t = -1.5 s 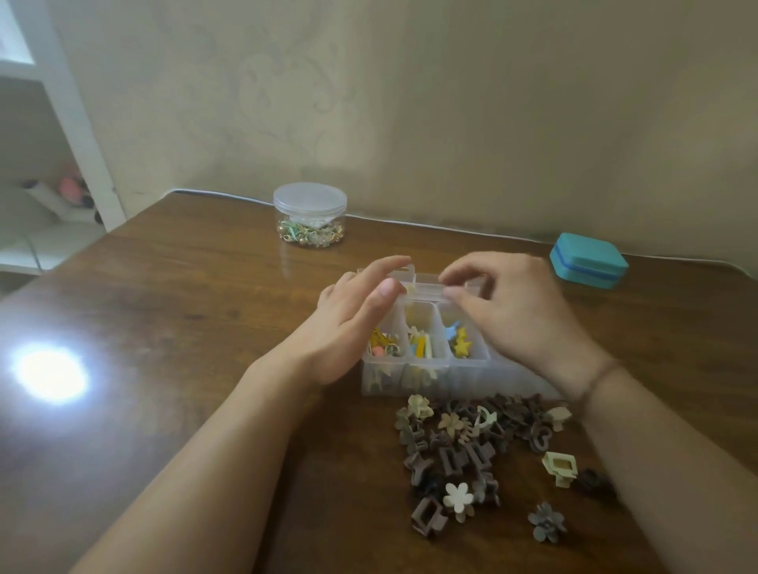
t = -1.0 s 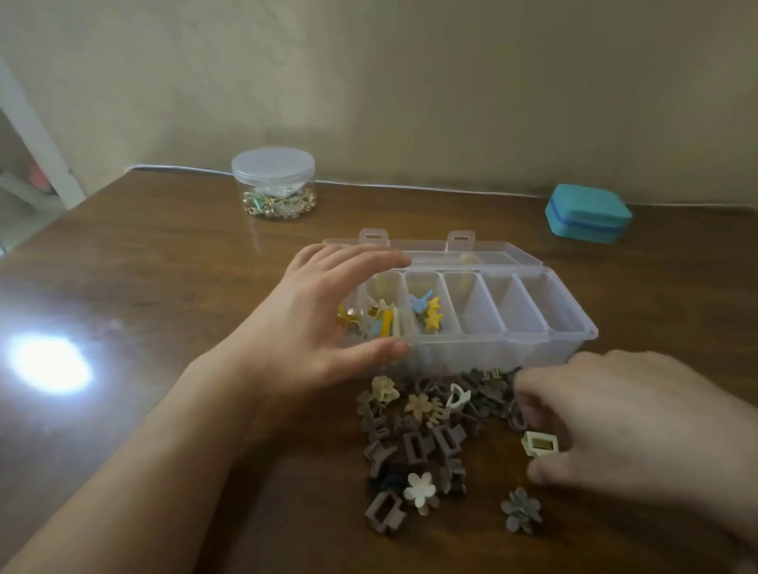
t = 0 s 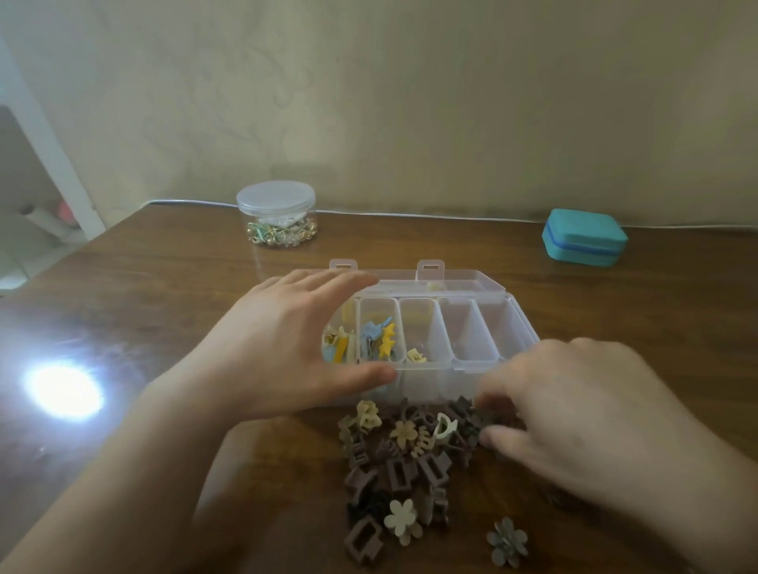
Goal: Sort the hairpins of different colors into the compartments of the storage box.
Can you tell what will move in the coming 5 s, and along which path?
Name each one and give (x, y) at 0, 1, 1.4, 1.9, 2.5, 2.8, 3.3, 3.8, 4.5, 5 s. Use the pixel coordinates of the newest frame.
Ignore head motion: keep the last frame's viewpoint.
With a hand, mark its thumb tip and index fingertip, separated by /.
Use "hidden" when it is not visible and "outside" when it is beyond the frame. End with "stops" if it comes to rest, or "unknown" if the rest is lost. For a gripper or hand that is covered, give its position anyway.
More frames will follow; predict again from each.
small dark brown claw clip: (467, 436) (462, 458) (449, 375) hidden hidden hidden hidden hidden hidden hidden
brown heart claw clip: (504, 444) (504, 444) (504, 444) (504, 444) (431, 338) hidden hidden hidden hidden hidden
cream half-moon claw clip: (445, 427) (445, 427) (445, 427) (445, 427) (445, 427) (445, 427) (445, 427) (455, 425) (408, 345) (408, 345)
beige wavy claw clip: (423, 441) (423, 441) (423, 441) (423, 441) (423, 441) (423, 441) (423, 441) (423, 441) (423, 441) (422, 372)
left hand: (398, 368)/(380, 268) (407, 380)/(382, 280) (406, 381)/(383, 282) (407, 380)/(382, 282) (404, 378)/(381, 283) (404, 380)/(381, 283) (404, 382)/(381, 284) (395, 383)/(375, 281) stops
right hand: (451, 409)/(460, 378) (443, 450)/(399, 412) (458, 385)/(438, 371) (480, 459)/(458, 400) (434, 343)/(427, 310) (449, 409)/(436, 385) (452, 436)/(438, 419) (449, 449)/(436, 414) (426, 456)/(378, 429) (430, 392)/(420, 383)

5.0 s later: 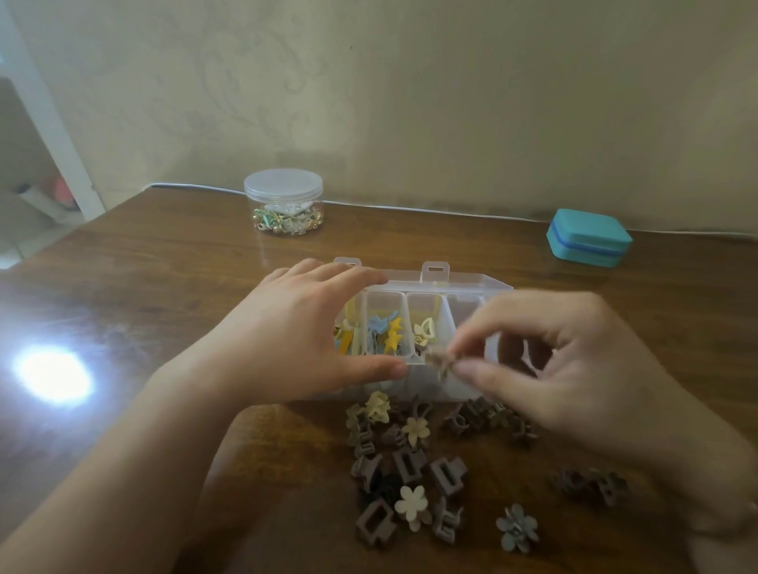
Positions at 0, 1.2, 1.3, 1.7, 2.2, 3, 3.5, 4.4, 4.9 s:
brown rectangular claw clip: (409, 464) (409, 464) (409, 464) (409, 464) (409, 464) (428, 397) hidden hidden hidden
pale yellow flower claw clip: (378, 407) (378, 407) (378, 407) (378, 407) (378, 407) (378, 407) (378, 407) (378, 407) (404, 365)
right hand: (453, 376)/(442, 367) (458, 283)/(456, 260) (457, 326)/(444, 311) (401, 442)/(378, 415) (452, 336)/(448, 325) (442, 398)/(426, 384) (436, 386)/(418, 369) (466, 308)/(452, 287) (395, 438)/(353, 424)

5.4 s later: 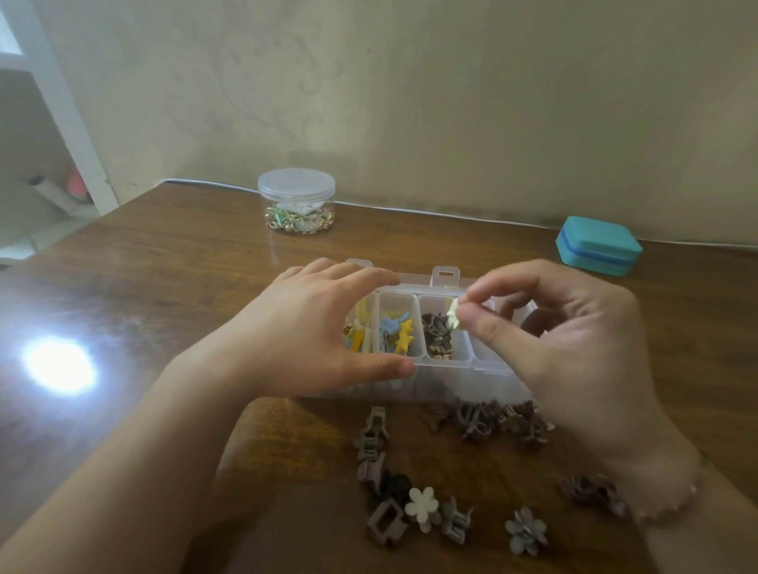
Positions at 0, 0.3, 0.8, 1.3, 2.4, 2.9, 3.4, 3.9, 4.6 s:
clear compartment storage box: (436, 340) (436, 340) (436, 340) (428, 339) (390, 337) stops
pale yellow flower claw clip: (454, 314) (451, 344) (442, 351) (397, 348) stops
dark half-moon claw clip: (469, 419) (469, 419) (469, 419) (469, 419) (469, 419) (469, 419) (444, 416) hidden hidden
left hand: (417, 363)/(404, 271) (416, 365)/(404, 272) (418, 367)/(404, 275) (410, 363)/(398, 270) (395, 362)/(381, 267) stops
right hand: (458, 317)/(463, 303) (494, 310)/(477, 302) (467, 352)/(439, 351) (410, 451)/(373, 437) (428, 420)/(416, 408) (460, 397)/(451, 389) (425, 428)/(416, 410) (411, 472)/(410, 451) (444, 362)/(438, 348)

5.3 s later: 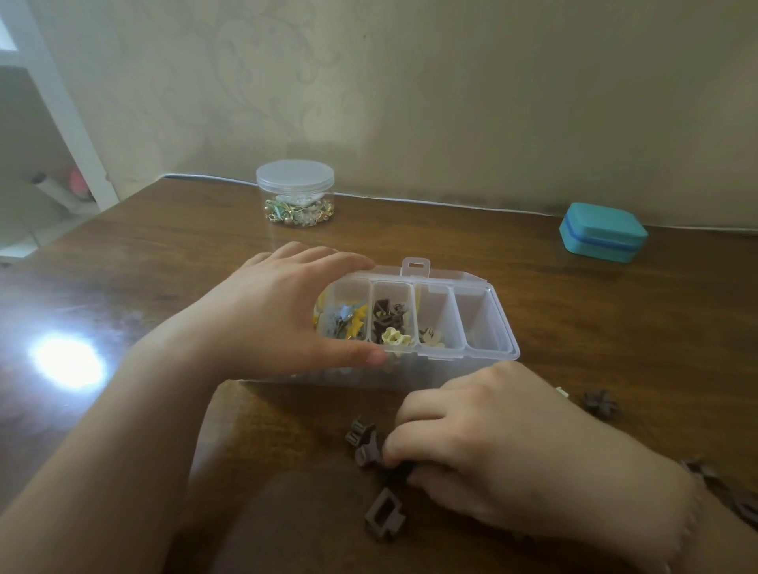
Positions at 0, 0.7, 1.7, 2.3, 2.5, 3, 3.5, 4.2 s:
black claw clip: (397, 472) (431, 340) hidden hidden hidden hidden hidden hidden
taupe claw clip: (368, 452) (368, 452) (405, 356) hidden hidden hidden hidden hidden
small gray claw clip: (359, 433) (359, 433) (359, 433) (359, 433) (361, 443) (432, 303) hidden hidden
brown square claw clip: (385, 514) (385, 514) (385, 514) (385, 514) (385, 514) (385, 514) (390, 517) (432, 322)
right hand: (408, 497)/(379, 477) (443, 350)/(430, 324) (423, 373)/(408, 362) (375, 398)/(352, 387) (372, 448)/(344, 442) (442, 305)/(441, 277) (386, 533)/(353, 523) (453, 435)/(443, 403)

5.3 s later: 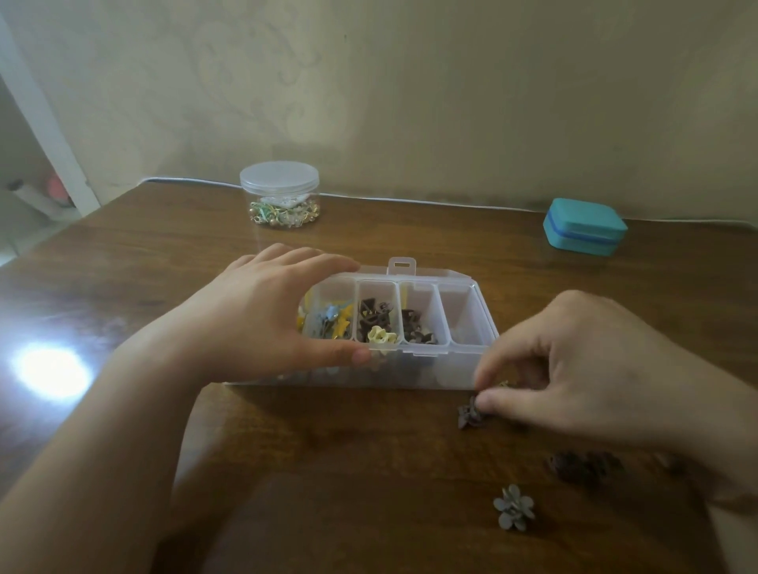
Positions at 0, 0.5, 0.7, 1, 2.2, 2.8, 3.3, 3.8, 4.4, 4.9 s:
small dark gray claw clip: (470, 414) (447, 337) (430, 267) (414, 315) hidden hidden hidden hidden hidden hidden
small cream claw clip: (538, 392) (538, 392) (538, 392) (538, 392) (540, 392) (470, 338) (470, 338) (470, 338) (470, 338) hidden
dark flower claw clip: (582, 394) (582, 394) (582, 394) (582, 394) (582, 394) (582, 394) (584, 329) (475, 347) hidden hidden
small gray-brown claw clip: (676, 458) (676, 458) (676, 458) (676, 458) (676, 458) (676, 458) (676, 458) (676, 458) (673, 388) hidden
left hand: (373, 349)/(364, 259) (373, 348)/(365, 259) (371, 350)/(364, 259) (371, 351)/(364, 259) (370, 352)/(365, 259) (382, 355)/(377, 261) (383, 357)/(376, 262) (382, 359)/(378, 263) (392, 368)/(387, 271) (389, 373)/(390, 273)
right hand: (469, 413)/(459, 391) (455, 363)/(434, 336) (429, 271)/(425, 242) (498, 343)/(493, 331) (534, 404)/(515, 382) (528, 263)/(524, 254) (561, 350)/(556, 334) (610, 217)/(606, 211) (647, 408)/(637, 390) (693, 362)/(673, 325)

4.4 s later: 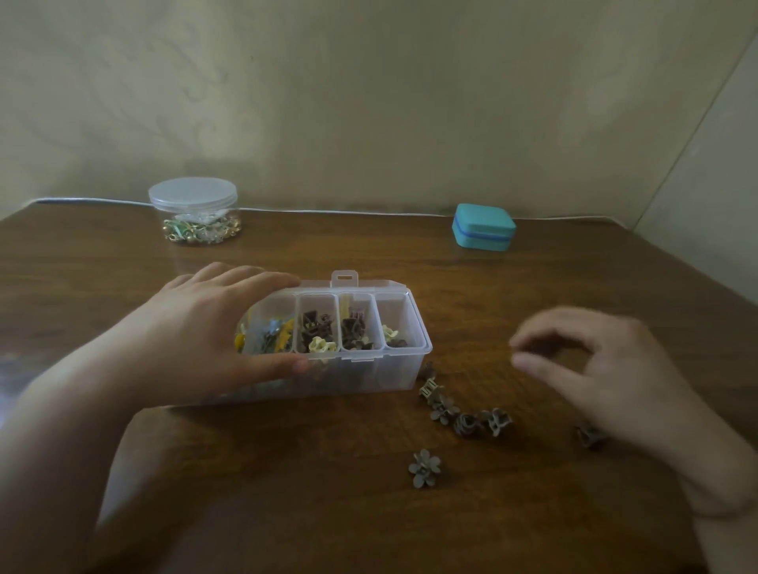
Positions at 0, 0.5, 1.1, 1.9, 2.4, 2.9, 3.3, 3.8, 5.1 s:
dark brown square claw clip: (589, 436) (589, 436) (460, 287) hidden hidden hidden hidden hidden hidden
gray openwork claw clip: (496, 421) (496, 421) (496, 421) (456, 288) hidden hidden hidden hidden hidden
dark wavy claw clip: (467, 424) (467, 424) (467, 424) (467, 424) (467, 424) (456, 301) hidden hidden hidden
brown flower claw clip: (443, 409) (443, 409) (443, 409) (443, 409) (443, 409) (443, 409) (443, 409) (449, 301) hidden
right hand: (514, 365)/(506, 352) (538, 324)/(525, 298) (449, 302)/(443, 279) (442, 305)/(436, 271) (433, 370)/(443, 358) (437, 321)/(435, 302) (426, 337)/(436, 334) (433, 324)/(431, 308) (426, 334)/(429, 337)

